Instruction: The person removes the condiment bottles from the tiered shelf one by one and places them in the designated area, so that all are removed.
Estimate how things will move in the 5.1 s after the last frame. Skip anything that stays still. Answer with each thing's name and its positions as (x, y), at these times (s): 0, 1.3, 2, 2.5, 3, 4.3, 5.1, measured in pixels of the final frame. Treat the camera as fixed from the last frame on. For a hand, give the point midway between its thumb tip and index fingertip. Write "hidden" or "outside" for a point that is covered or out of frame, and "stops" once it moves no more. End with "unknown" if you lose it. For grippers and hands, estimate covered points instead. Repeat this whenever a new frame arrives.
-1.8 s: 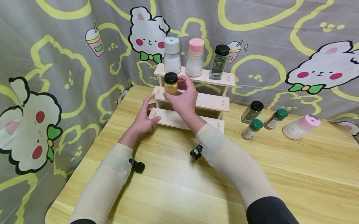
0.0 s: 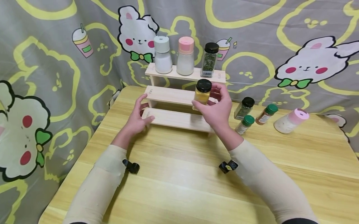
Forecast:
black-capped jar of yellow powder: (203, 92) (241, 110) (257, 118) (273, 124) (281, 127) (277, 129) (274, 131)
right hand: (202, 93) (239, 108) (255, 116) (266, 122) (274, 124) (275, 127) (272, 130)

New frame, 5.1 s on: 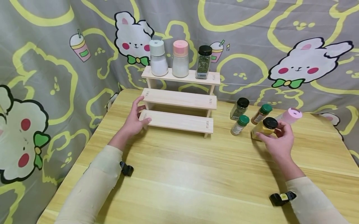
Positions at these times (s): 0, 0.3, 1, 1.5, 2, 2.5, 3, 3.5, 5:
black-capped jar of yellow powder: (264, 129) (264, 128) (262, 129) (257, 126) stops
right hand: (266, 129) (267, 129) (268, 129) (275, 131) (286, 131) (290, 126) (279, 119) (262, 109) (229, 83)

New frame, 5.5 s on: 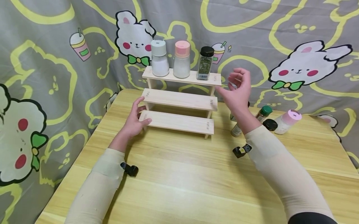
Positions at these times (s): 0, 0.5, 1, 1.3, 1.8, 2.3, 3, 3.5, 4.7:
tall black-capped jar of green herbs: (205, 63) (205, 63) (205, 63) (205, 63) (205, 63) (205, 63) (206, 65) (211, 67) (222, 76)
right hand: (225, 77) (220, 71) (212, 65) (208, 61) (205, 59) (205, 59) (206, 62) (210, 64) (222, 74)

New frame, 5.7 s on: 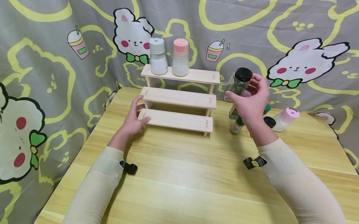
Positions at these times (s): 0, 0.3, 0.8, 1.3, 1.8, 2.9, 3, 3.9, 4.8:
tall black-capped jar of green herbs: (238, 85) (245, 86) (258, 91) (272, 96) (287, 103) (303, 123) (303, 126) (294, 133) (287, 135)
right hand: (238, 82) (246, 84) (258, 89) (273, 94) (289, 101) (305, 124) (305, 126) (296, 134) (290, 135)

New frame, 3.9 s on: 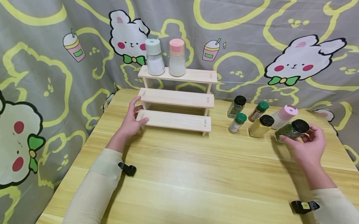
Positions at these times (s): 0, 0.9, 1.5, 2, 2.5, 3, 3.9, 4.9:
tall black-capped jar of green herbs: (292, 131) (286, 133) (283, 133) (283, 134) (280, 134) stops
right hand: (294, 132) (289, 133) (287, 133) (288, 133) (297, 135) (309, 132) (306, 114) (273, 95)

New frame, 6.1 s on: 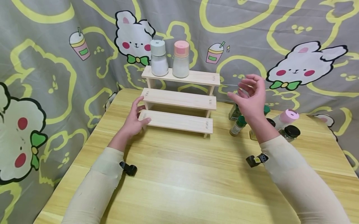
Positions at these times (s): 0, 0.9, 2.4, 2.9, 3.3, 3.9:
right hand: (238, 84) (211, 70) (184, 58) stops

